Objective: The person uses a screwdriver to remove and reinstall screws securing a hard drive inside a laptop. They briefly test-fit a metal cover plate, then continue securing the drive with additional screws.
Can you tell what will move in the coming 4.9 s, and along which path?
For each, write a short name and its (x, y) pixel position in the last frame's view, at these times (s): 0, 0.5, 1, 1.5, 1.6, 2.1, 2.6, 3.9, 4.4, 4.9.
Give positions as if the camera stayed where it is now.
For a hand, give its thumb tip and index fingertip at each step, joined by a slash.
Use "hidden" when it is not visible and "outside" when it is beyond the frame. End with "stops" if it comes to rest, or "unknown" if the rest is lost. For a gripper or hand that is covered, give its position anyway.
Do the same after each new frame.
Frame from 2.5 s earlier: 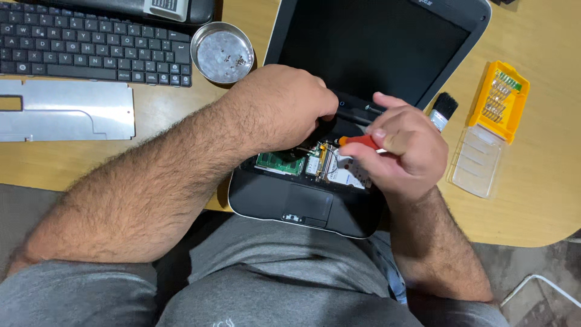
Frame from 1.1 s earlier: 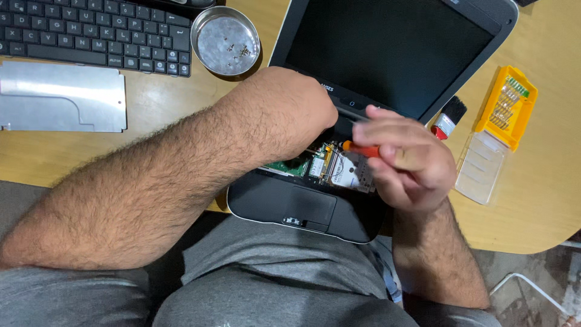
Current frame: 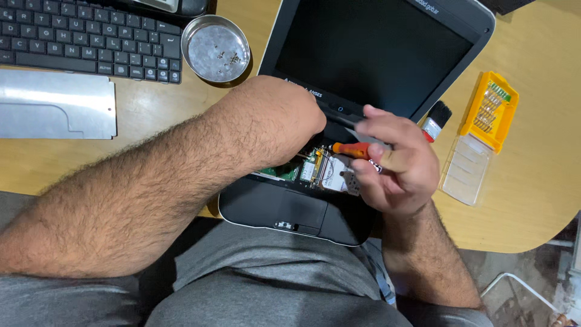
red and orange screwdriver: (352, 150) (351, 148) (353, 148) (349, 150) (348, 151) (352, 148) (344, 147) (488, 200) (415, 204) (412, 194)
left hand: (275, 146)/(286, 145) (281, 143)/(295, 142) (276, 144)/(294, 142) (283, 142)/(292, 145) (289, 146)/(292, 146) (301, 141)/(301, 134) (296, 140)/(300, 133) (289, 168)/(284, 164) (215, 199)/(215, 191) (226, 196)/(226, 186)
right hand: (359, 160)/(369, 152) (353, 154)/(365, 147) (344, 155)/(368, 148) (335, 154)/(363, 152) (339, 156)/(361, 155) (341, 152)/(357, 146) (335, 152)/(345, 144) (488, 206)/(516, 211) (400, 212)/(416, 222) (400, 203)/(411, 201)

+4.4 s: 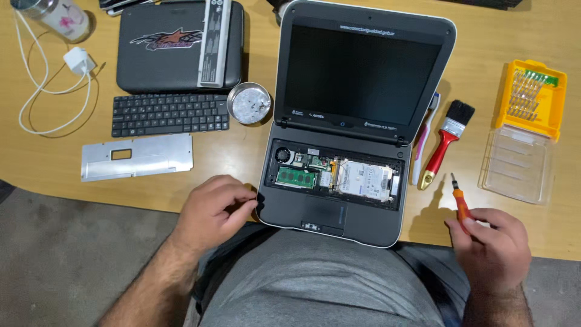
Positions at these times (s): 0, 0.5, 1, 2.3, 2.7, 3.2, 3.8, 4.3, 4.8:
red and orange screwdriver: (461, 205) (455, 195) (455, 197) (456, 196) (457, 196) (454, 197) (452, 195) (456, 198) (461, 199)
silver metal cover plate: (137, 157) (137, 157) (137, 157) (137, 157) (137, 157) (137, 157) (136, 160) (161, 183) (194, 179)
left hand: (254, 202)/(254, 197) (262, 200)/(262, 193) (291, 227)/(293, 187) (342, 230)/(342, 174) (336, 233)/(347, 180) (317, 235)/(324, 192) (173, 208)/(143, 168) (154, 224)/(141, 214) (178, 213)/(180, 183)
right hand: (447, 217)/(465, 224) (444, 207)/(455, 202) (445, 210)/(458, 202) (448, 212)/(455, 205) (448, 211)/(455, 204) (445, 212)/(454, 204) (443, 210)/(451, 207) (447, 212)/(454, 208) (448, 213)/(459, 211)

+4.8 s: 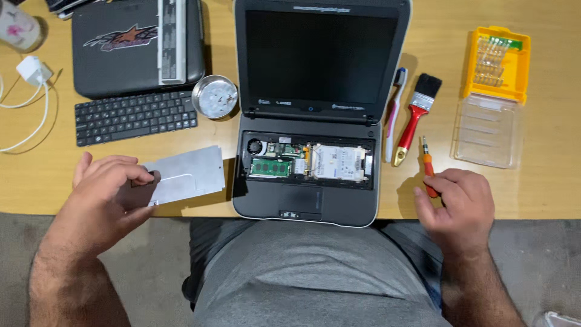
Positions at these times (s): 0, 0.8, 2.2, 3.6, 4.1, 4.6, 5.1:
silver metal cover plate: (166, 179) (300, 163) (316, 155) (309, 155) (307, 157) stops
left hand: (151, 214)/(148, 184) (269, 196)/(279, 167) (291, 185)/(304, 161) (271, 175)/(269, 154) (265, 177)/(253, 139) (250, 176)/(236, 128) (249, 178)/(249, 146)
right hand: (419, 184)/(428, 181) (341, 219)/(356, 177) (356, 198)/(361, 176) (355, 198)/(360, 178) (355, 200)/(360, 181) (354, 202)/(355, 181) (359, 200)/(358, 181)

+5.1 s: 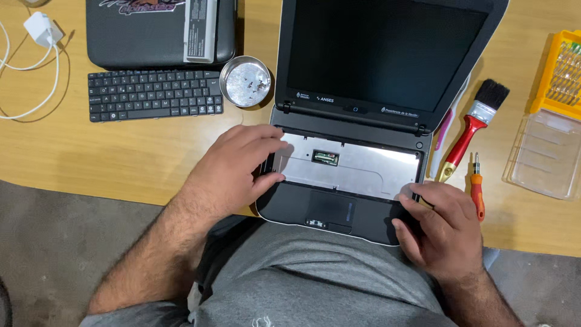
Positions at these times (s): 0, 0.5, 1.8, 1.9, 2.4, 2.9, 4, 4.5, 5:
red and orange screwdriver: (477, 189) (477, 189) (477, 189) (477, 189) (477, 189) (477, 189) (489, 198) (452, 141) (404, 149)
silver metal cover plate: (346, 167) (344, 166) (76, 108) (103, 125) (156, 125) stops
round metal screw dish: (245, 82) (245, 82) (245, 82) (245, 82) (245, 82) (245, 82) (329, 127) (359, 145) (357, 150)
left hand: (280, 180)/(283, 145) (282, 183)/(295, 128) (17, 172)/outside (43, 181)/outside (101, 169)/(80, 124) (215, 117)/(212, 92) (308, 150)/(326, 147) (325, 162)/(334, 158) (314, 159)/(322, 159)
right hand: (398, 218)/(402, 199) (397, 219)/(405, 196) (396, 218)/(407, 194) (397, 219)/(408, 196) (395, 221)/(406, 198) (395, 220)/(405, 197) (493, 208)/(497, 187) (447, 150)/(470, 122) (403, 158)/(402, 140)

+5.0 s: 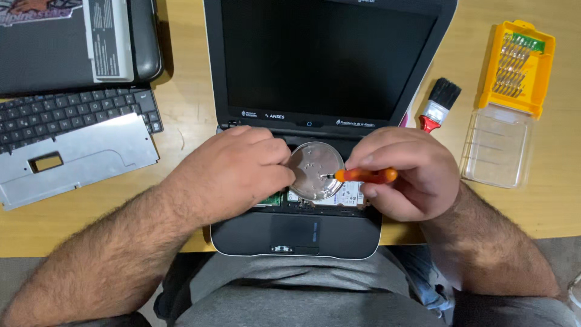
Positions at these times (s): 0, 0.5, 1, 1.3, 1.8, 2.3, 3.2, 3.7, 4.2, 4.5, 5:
red and orange screwdriver: (363, 175) (335, 185) (387, 165) (398, 159) (390, 159) (399, 164) (395, 160) (406, 181) (394, 188) (390, 194) (391, 194)
round metal screw dish: (315, 171) (313, 171) (307, 162) (249, 162) (181, 140) stops
left hand: (271, 181)/(280, 181) (281, 183)/(284, 181) (262, 179)/(280, 181) (228, 182)/(229, 183) (172, 161)/(172, 166) (282, 197)/(288, 163) (315, 167)/(322, 166) (316, 171)/(316, 162) (322, 178)/(320, 168) (323, 182)/(322, 174) (322, 185)/(323, 179)
right hand: (363, 184)/(360, 166) (334, 195)/(328, 178) (397, 171)/(399, 146) (409, 164)/(420, 141) (396, 166)/(409, 143) (417, 173)/(427, 145) (409, 171)/(423, 148) (418, 198)/(444, 172) (404, 210)/(425, 180) (398, 217)/(421, 189) (389, 219)/(421, 189)

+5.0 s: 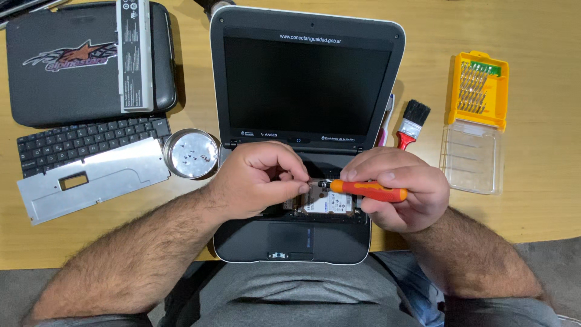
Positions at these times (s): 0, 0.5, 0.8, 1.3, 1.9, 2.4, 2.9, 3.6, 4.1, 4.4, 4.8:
red and orange screwdriver: (363, 189) (364, 189) (360, 190) (353, 193) (344, 195) (338, 195) (342, 195) (304, 212) (289, 215) (283, 215) (280, 217)
left hand: (308, 186)/(308, 180) (312, 188)/(314, 181) (312, 189)/(314, 183) (313, 191)/(315, 187) (307, 188)/(311, 197) (307, 191)/(311, 196) (300, 181)/(302, 181) (261, 175)/(260, 172) (236, 193)/(260, 186) stops
right hand: (363, 209)/(383, 179) (368, 216)/(393, 191) (365, 216)/(385, 197) (358, 214)/(371, 198) (356, 213)/(360, 196) (345, 213)/(349, 194) (352, 215)/(356, 191) (313, 231)/(313, 211) (296, 233)/(293, 216) (290, 232)/(287, 216) (286, 233)/(281, 219)

